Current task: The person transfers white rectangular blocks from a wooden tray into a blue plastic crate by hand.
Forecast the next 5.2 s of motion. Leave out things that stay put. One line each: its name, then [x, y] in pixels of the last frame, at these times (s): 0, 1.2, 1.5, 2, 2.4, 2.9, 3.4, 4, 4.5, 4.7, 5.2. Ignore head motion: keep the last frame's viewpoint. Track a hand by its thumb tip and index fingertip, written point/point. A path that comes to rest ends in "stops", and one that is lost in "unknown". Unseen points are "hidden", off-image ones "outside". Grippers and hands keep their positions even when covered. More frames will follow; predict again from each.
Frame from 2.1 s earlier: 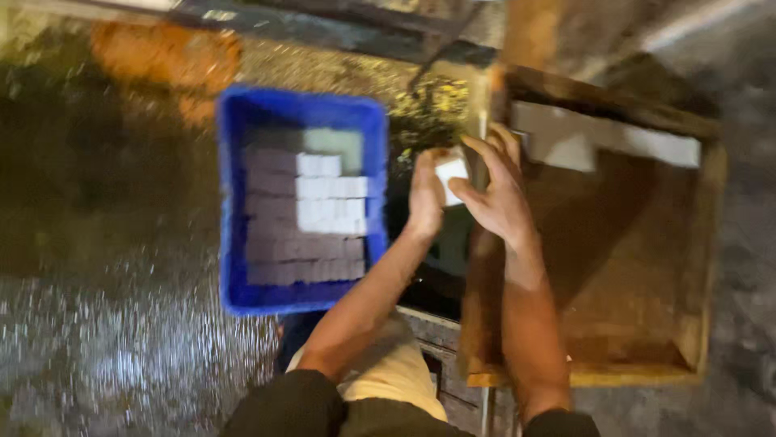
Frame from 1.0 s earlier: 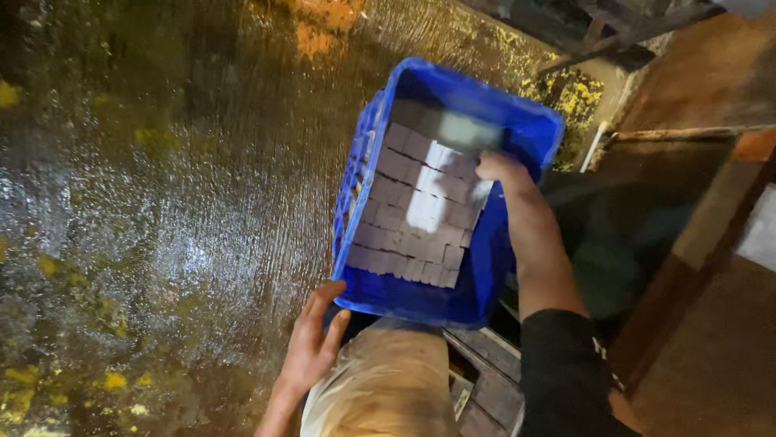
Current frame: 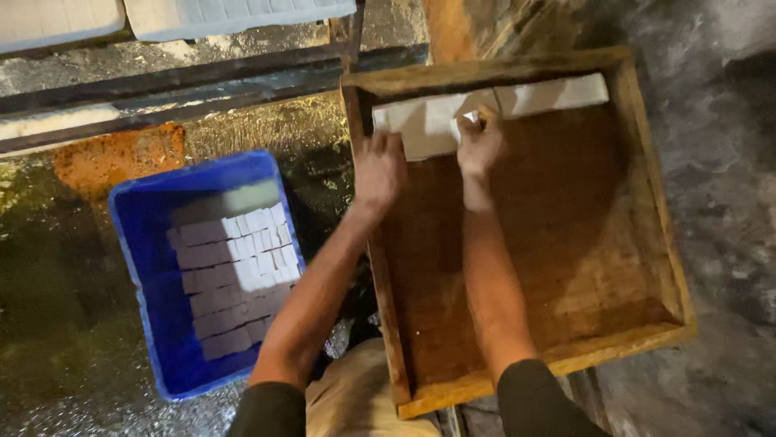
blue plastic crate: [212, 274] [212, 274] [212, 274] [212, 274] [210, 261] [223, 257] [221, 256] [223, 258] [235, 259] [210, 272] [210, 272]
small stack of white blocks: [388, 124] [347, 205] [305, 238] [247, 287] [196, 256] [200, 212] [178, 217] [187, 219] [171, 219] [171, 219] hidden
stack of white blocks: [436, 141] [415, 149] [351, 183] [251, 288] [195, 256] [203, 211] [184, 214] [205, 214] [194, 212] [194, 212] hidden
stack of white blocks: [443, 112] [443, 112] [443, 112] [443, 112] [443, 112] [443, 112] [443, 112] [443, 112] [443, 112] [443, 112] [378, 120]
stack of white blocks: [580, 91] [580, 91] [580, 91] [580, 91] [580, 91] [580, 91] [580, 91] [580, 91] [580, 91] [580, 91] [534, 94]
left hand: [401, 156]/[398, 139] [345, 194]/[341, 176] [307, 231]/[313, 214] [277, 263]/[275, 249] [198, 316]/[162, 308] [198, 314]/[172, 309] [193, 314]/[170, 309] [192, 312]/[173, 308] [193, 307]/[169, 300] [206, 284]/[176, 272] [371, 119]/[366, 106]
right hand: [461, 120]/[471, 114] [422, 138]/[439, 113] [399, 174]/[383, 153] [260, 285]/[258, 255] [230, 241]/[226, 243] [208, 203]/[207, 200] [177, 224]/[180, 220] [208, 220]/[202, 210] [402, 208]/[403, 203] [495, 203]/[501, 198] [548, 93]/[559, 90]

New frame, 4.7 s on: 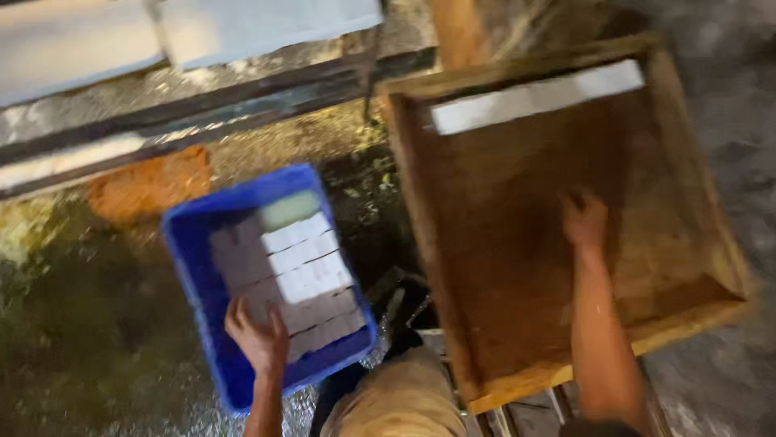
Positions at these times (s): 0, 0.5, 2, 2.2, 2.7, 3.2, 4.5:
stack of white blocks: [461, 115] [434, 116] [503, 225] [508, 258] [513, 268] [395, 286] [261, 242]
stack of white blocks: [612, 79] [578, 79] [559, 99] [550, 92] [566, 85] [434, 274] [309, 252]
left hand: [273, 301]/[244, 292] [425, 117]/[418, 105] [457, 215]/[478, 203] [443, 244]/[466, 235] [445, 257]/[466, 243] [364, 271]/[381, 259] [302, 236]/[294, 233]
right hand: [556, 191]/[561, 185] [589, 76]/[598, 73] [564, 90]/[574, 88] [550, 83]/[560, 77] [562, 78]/[576, 66] [451, 253]/[426, 225] [313, 242]/[319, 250]

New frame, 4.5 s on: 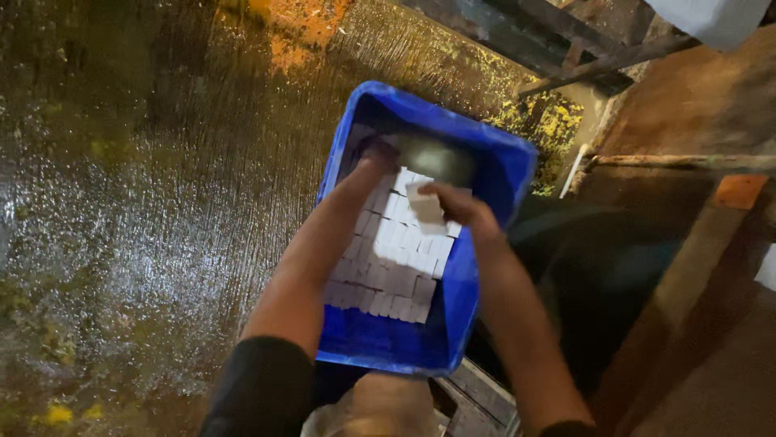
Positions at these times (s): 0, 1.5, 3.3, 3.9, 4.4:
stack of white blocks: [373, 148] [397, 152] [415, 141] stops
stack of white blocks: [427, 206] [426, 170] [445, 152] stops
stack of white blocks: [768, 267] [768, 267] outside outside outside
left hand: [405, 168]/[395, 156] [404, 172]/[407, 160] [398, 334]/[390, 318] outside outside
right hand: [423, 190]/[415, 199] [421, 170]/[418, 160] outside outside outside

